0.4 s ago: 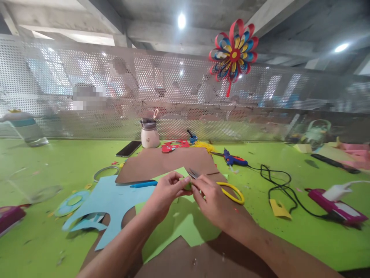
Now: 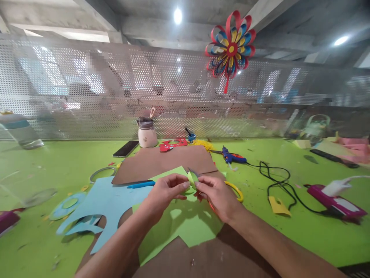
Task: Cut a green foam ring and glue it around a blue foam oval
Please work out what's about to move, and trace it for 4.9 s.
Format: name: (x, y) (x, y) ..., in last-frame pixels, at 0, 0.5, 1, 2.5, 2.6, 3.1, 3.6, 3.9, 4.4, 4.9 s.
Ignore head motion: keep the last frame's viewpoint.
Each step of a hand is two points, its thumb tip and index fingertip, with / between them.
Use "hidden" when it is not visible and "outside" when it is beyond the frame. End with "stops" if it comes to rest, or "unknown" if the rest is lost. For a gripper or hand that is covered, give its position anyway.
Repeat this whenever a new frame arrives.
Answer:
green foam ring: (192, 183) (190, 188) (197, 192) (189, 186) (189, 187) (189, 190) (187, 191) stops
left hand: (191, 183)/(192, 185) (195, 184)/(195, 193) (194, 190)/(197, 187) (186, 177)/(186, 183) (186, 177)/(184, 177) (185, 182)/(190, 179) (186, 184)/(188, 178) (184, 177)/(187, 170) (184, 178)/(184, 186) (184, 178)/(182, 185)
right hand: (195, 183)/(192, 189) (191, 189)/(194, 192) (199, 179)/(198, 185) (192, 198)/(192, 191) (192, 200)/(191, 192) (191, 201)/(190, 194) (190, 206)/(189, 195) (190, 206)/(187, 194) (191, 205)/(189, 192) (192, 203)/(190, 192)

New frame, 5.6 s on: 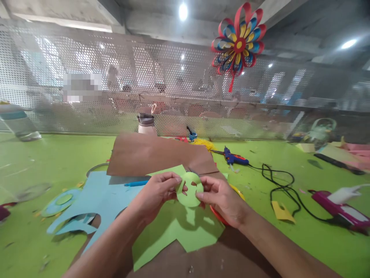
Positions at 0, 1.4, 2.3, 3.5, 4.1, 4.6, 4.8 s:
green foam ring: (190, 189) (182, 187) hidden (161, 179) (161, 174) stops
left hand: (183, 178)/(184, 187) (176, 178)/(177, 186) unknown
right hand: (196, 197)/(193, 187) (195, 192)/(194, 192) (221, 179)/(219, 175) (218, 167)/(217, 163) (217, 145)/(217, 142) (236, 152)/(236, 151) unknown

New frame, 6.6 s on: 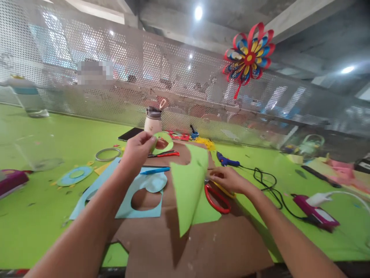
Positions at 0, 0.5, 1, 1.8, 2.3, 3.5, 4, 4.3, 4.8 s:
green foam ring: (162, 143) (152, 137) (170, 147) (171, 161) (177, 171) (179, 174) (172, 167) (171, 167) (179, 173)
large green foam sheet: (194, 188) (189, 191) (183, 196) (174, 206) stops
left hand: (162, 141)/(162, 144) (148, 134)/(147, 136) (167, 145)/(167, 148) (172, 158)/(168, 161) (178, 172)/(174, 175) (180, 175)/(181, 170) (171, 164)/(169, 167) (170, 162)/(168, 167) (178, 167)/(175, 173)

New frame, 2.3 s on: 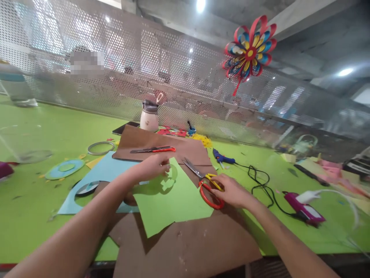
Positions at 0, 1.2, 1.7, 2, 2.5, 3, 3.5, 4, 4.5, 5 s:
scissors with red and yellow handles: (203, 179) (203, 179) (203, 179) (203, 179) (203, 179) (202, 178) (202, 179) (216, 166) (205, 161) (208, 164)
green foam ring: (171, 167) (173, 169) (166, 163) (165, 162) (172, 168) (177, 173) (172, 165) (172, 156) (183, 175) (190, 176)
left hand: (172, 168)/(167, 171) (174, 171)/(175, 166) (165, 159)/(162, 163) (164, 158)/(162, 162) (172, 163)/(169, 169) (177, 170)/(174, 175) (172, 158)/(170, 163) (169, 150)/(169, 155) (184, 164)/(183, 170) (186, 165)/(184, 173)
right hand: (213, 188)/(210, 180) outside (184, 173)/(183, 170) (178, 163)/(177, 160) (187, 168)/(186, 167) (205, 184)/(202, 177) (205, 185)/(203, 176) (216, 176)/(211, 167) (199, 171)/(194, 162) (198, 175)/(198, 161)

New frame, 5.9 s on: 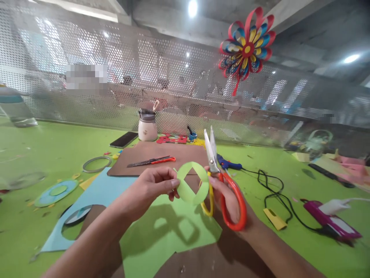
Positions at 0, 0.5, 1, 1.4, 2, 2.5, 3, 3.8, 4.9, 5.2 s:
scissors with red and yellow handles: (217, 174) (198, 199) (195, 204) (196, 206) (197, 205) (200, 203) (199, 203) (201, 205) stops
green foam ring: (193, 183) (182, 167) (172, 156) (166, 152) (162, 151) (169, 157) (168, 158) (169, 161) (171, 163) (172, 162)
left hand: (181, 181)/(180, 187) (170, 169)/(169, 175) (162, 161)/(163, 167) (158, 159)/(158, 165) (155, 159)/(155, 164) (160, 162)/(160, 167) (158, 162)/(158, 166) (159, 161)/(158, 160) (161, 162)/(162, 153) (161, 163)/(161, 152)
right hand: (209, 179)/(204, 170) (192, 201)/(187, 200) (190, 206)/(186, 204) (187, 211)/(184, 207) (187, 218)/(187, 205) (190, 214)/(190, 202) (191, 212)/(187, 201) (194, 216)/(189, 205) (192, 213)/(187, 208) (191, 212)/(188, 208)

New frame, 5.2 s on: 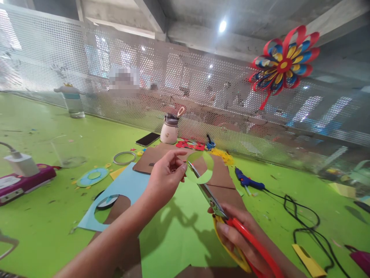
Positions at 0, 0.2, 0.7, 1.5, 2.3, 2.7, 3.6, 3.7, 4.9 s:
green foam ring: (199, 167) (200, 167) (197, 168) (196, 168) (199, 167) (200, 166) (205, 170) stops
left hand: (189, 165)/(189, 155) (190, 165)/(190, 155) (184, 164)/(184, 162) (186, 166)/(184, 169) (189, 167)/(187, 167) (189, 166)/(187, 163) (194, 169)/(188, 155) (194, 169)/(189, 156) (195, 170)/(189, 159)
right hand: (215, 222)/(209, 217) (216, 222)/(209, 216) (214, 223)/(209, 217) (217, 232)/(210, 220) (221, 229)/(213, 215) (217, 227)/(211, 216) (216, 226)/(208, 214) (214, 226)/(208, 214) (209, 225)/(208, 214)

